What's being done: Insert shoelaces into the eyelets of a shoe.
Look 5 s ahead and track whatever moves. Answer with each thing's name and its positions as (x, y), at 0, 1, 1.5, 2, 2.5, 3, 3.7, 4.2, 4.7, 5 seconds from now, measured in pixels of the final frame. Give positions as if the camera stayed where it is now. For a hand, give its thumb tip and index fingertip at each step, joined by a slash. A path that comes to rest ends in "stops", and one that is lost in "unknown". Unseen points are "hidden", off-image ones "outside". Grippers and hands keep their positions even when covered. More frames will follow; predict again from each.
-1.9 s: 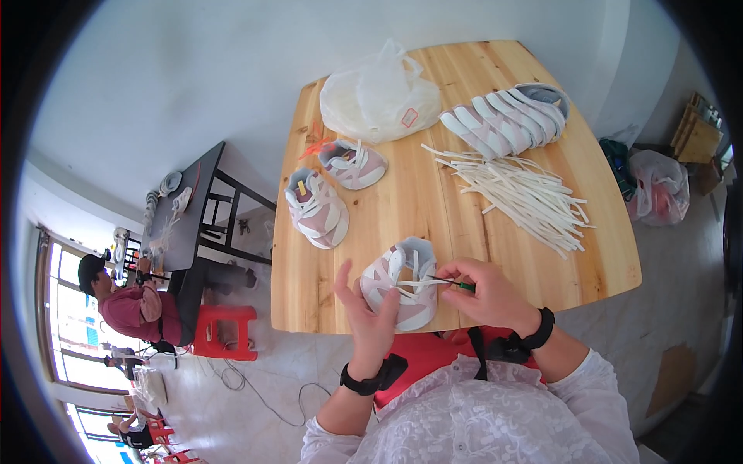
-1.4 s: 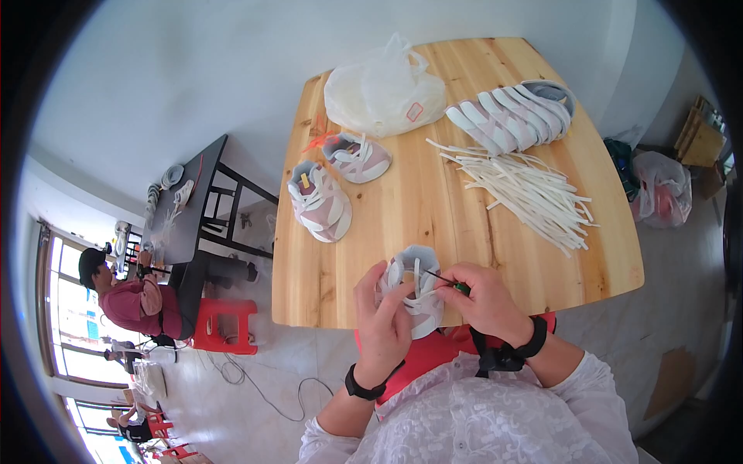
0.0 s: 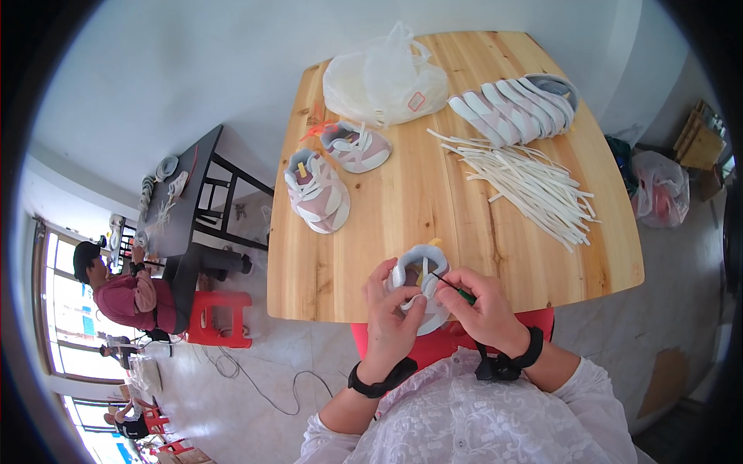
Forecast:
white and pink shoe upper: (420, 287) (425, 287) (424, 286) (425, 286) (428, 281) (428, 271) (437, 271) (439, 274) (438, 291) (442, 295)
green-handled lacing awl: (461, 292) (441, 302) (446, 301) (445, 300) (446, 298) (451, 293) (461, 296) (468, 297) (465, 287) (465, 290)
white shoelace: (423, 288) (422, 293) (422, 293) (422, 293) (428, 296) (437, 279) hidden hidden (437, 309) (440, 314)
left hand: (423, 301)/(421, 292) (419, 299)/(419, 291) (422, 298)/(419, 292) (421, 297)/(420, 291) (433, 300)/(426, 292) (432, 295)/(430, 284) (441, 295)/(445, 284) (435, 296)/(437, 283) (425, 288)/(435, 276) (436, 303)/(442, 293)
right hand: (443, 295)/(445, 290) (451, 311)/(456, 310) (456, 311)/(455, 304) (457, 312)/(461, 310) (460, 313)/(461, 310) (464, 310)/(465, 307) (456, 302)/(457, 298) (466, 298)/(466, 281) (463, 294)/(458, 281) (461, 297)/(457, 285)

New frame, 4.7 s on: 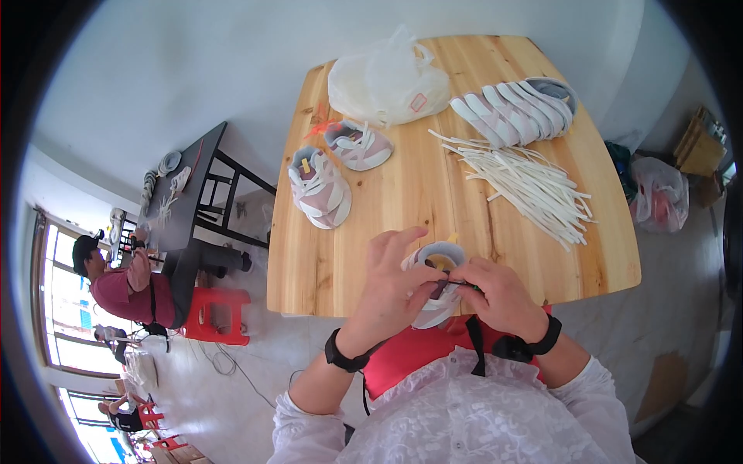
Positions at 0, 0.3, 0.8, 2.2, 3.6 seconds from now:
white and pink shoe upper: (437, 287) (440, 291) (437, 296) (447, 294) (438, 257)
green-handled lacing awl: (463, 283) (463, 286) (458, 290) (483, 277) (477, 254)
white shoelace: (435, 304) (438, 309) (434, 305) (444, 295) (448, 269)
left hand: (424, 283)/(434, 271) (434, 298)/(440, 289) (426, 281)/(434, 276) (438, 294)/(437, 284) (418, 247)/(411, 229)
right hand: (462, 290)/(457, 277) (459, 293)/(455, 281) (462, 296)/(455, 287) (469, 285)/(465, 271) (451, 260)/(451, 258)

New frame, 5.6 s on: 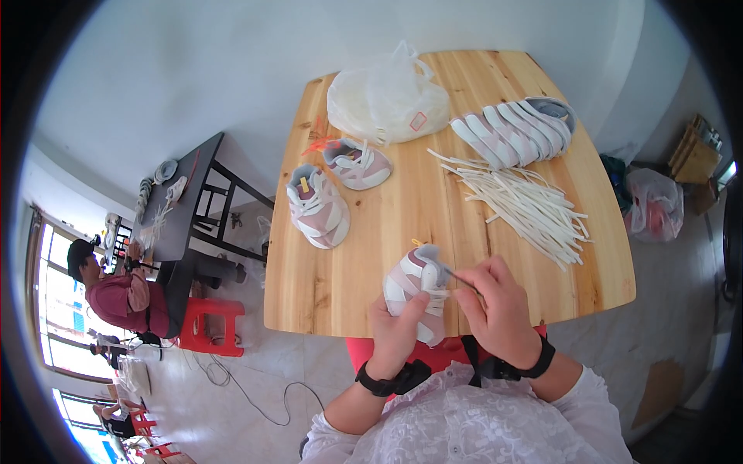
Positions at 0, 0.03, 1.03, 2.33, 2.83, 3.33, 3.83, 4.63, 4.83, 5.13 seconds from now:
white and pink shoe upper: (417, 290) (414, 291) (409, 272) (420, 299) (422, 294) (409, 282) (417, 286) (406, 280) (408, 279) (410, 275)
green-handled lacing awl: (460, 278) (457, 287) hidden (456, 282) (455, 279) (469, 289) (472, 288) (448, 297) (443, 299) (427, 304)
white shoelace: (435, 297) (434, 298) (434, 288) (434, 315) (437, 306) (416, 298) (420, 310) (421, 298) (420, 294) (428, 284)
left hand: (426, 295)/(426, 283) (422, 294)/(421, 282) (422, 295)/(424, 280) (413, 293)/(420, 272) (414, 289)/(421, 270) (385, 292)/(400, 263) (396, 305)/(403, 267) (396, 300)/(401, 267) (402, 298)/(405, 268) (412, 301)/(408, 272)
right hand: (452, 298)/(459, 294) (456, 299)/(461, 296) (440, 305)/(441, 305) (439, 298)/(430, 285) (441, 292)/(438, 279) (442, 289)/(449, 250) (438, 302)/(446, 253) (442, 300)/(442, 290) (439, 302)/(439, 293) (432, 305)/(432, 299)

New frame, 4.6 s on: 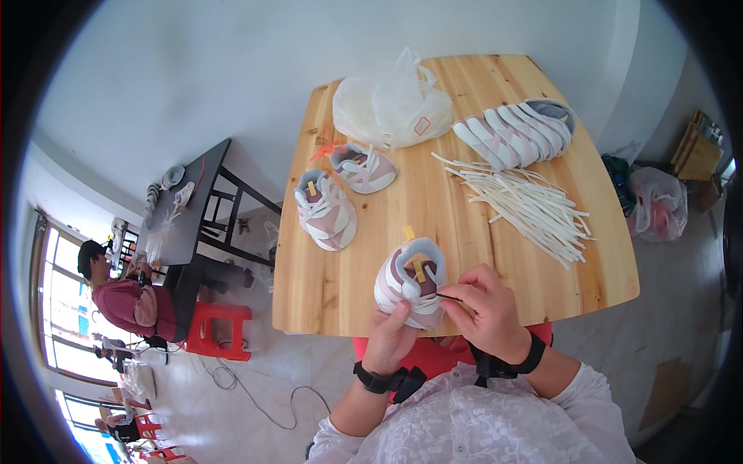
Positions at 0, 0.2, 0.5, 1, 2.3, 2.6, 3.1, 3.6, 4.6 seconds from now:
white and pink shoe upper: (411, 283) (413, 282) (415, 278) (418, 281) (449, 270) (445, 277) (432, 279) (430, 267) (425, 290)
green-handled lacing awl: (452, 298) (447, 300) (431, 305) (428, 306) hidden (435, 308) (439, 315) (442, 298) (459, 298)
white shoelace: (426, 299) (424, 296) (432, 286) (436, 290) (471, 278) (460, 284) (443, 285) (438, 267) (434, 290)
left hand: (401, 302)/(406, 271) (408, 300)/(410, 272) (417, 303)/(413, 275) (421, 306)/(416, 279) (399, 313)/(373, 284) (407, 322)/(417, 312) (413, 331)/(416, 325) (419, 308)/(420, 296) (426, 321)/(429, 304)
right hand: (446, 301)/(446, 291) (443, 303)/(443, 294) (437, 306)/(436, 300) (438, 311)/(440, 305) (445, 318)/(445, 298) (445, 323)/(441, 311) (438, 313)/(432, 301) (434, 294)/(438, 286) (439, 299)/(445, 294)

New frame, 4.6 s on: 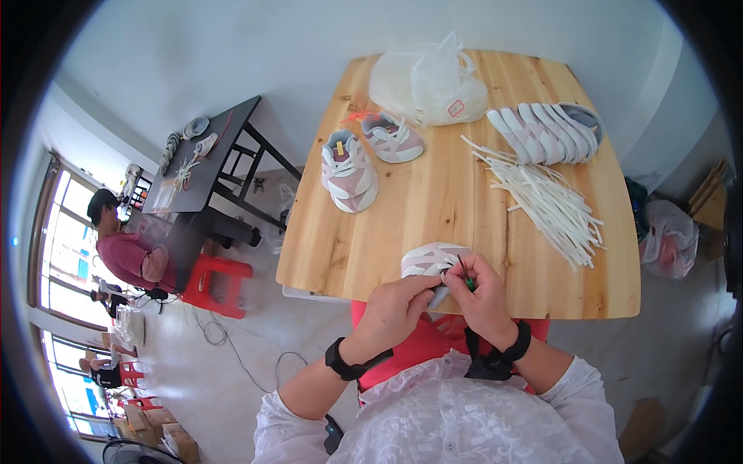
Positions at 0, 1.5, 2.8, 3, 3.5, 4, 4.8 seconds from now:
white and pink shoe upper: (435, 264) (445, 282) (434, 273) (433, 273) (428, 260) (426, 259) (435, 254)
green-handled lacing awl: (468, 278) (444, 317) (474, 295) (472, 290) (457, 294) (454, 294) (462, 289)
white shoelace: (445, 266) (451, 286) (448, 288) (441, 295) (424, 287) (421, 288) (430, 280)
left hand: (432, 296)/(438, 279) (426, 322)/(431, 317) (407, 291)/(402, 278) (405, 283)/(403, 269) (414, 279)/(405, 253) (403, 274)/(391, 245) (413, 267)/(402, 240)
right hand: (448, 276)/(454, 272) (446, 318)/(448, 310) (458, 289)/(471, 258) (451, 297)/(471, 276) (428, 296)/(449, 288) (425, 294)/(443, 285) (433, 287)/(449, 280)

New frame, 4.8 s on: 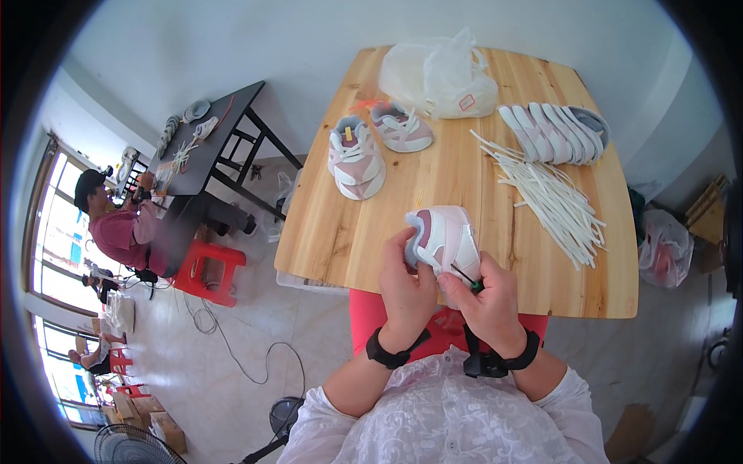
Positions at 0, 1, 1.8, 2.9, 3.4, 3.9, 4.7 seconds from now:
white and pink shoe upper: (443, 245) (453, 258) (451, 258) (464, 287) stops
green-handled lacing awl: (470, 281) (472, 261) (476, 264) (493, 260) (475, 259) (462, 263) (476, 253)
white shoelace: (438, 271) (444, 278) (444, 280) (471, 289) (469, 293) (467, 282) (475, 285)
left hand: (420, 257)/(409, 230) (436, 277)/(434, 274) (425, 273)/(421, 272) (440, 263)/(452, 250) (442, 252)/(447, 245) (446, 248)/(441, 241) (448, 250)/(445, 247)
right hand: (442, 278)/(457, 272) (451, 269)/(453, 266) (455, 269)/(461, 267) (480, 264)/(479, 254) (466, 267)/(473, 252) (466, 266)/(465, 259) (465, 261)/(457, 254)

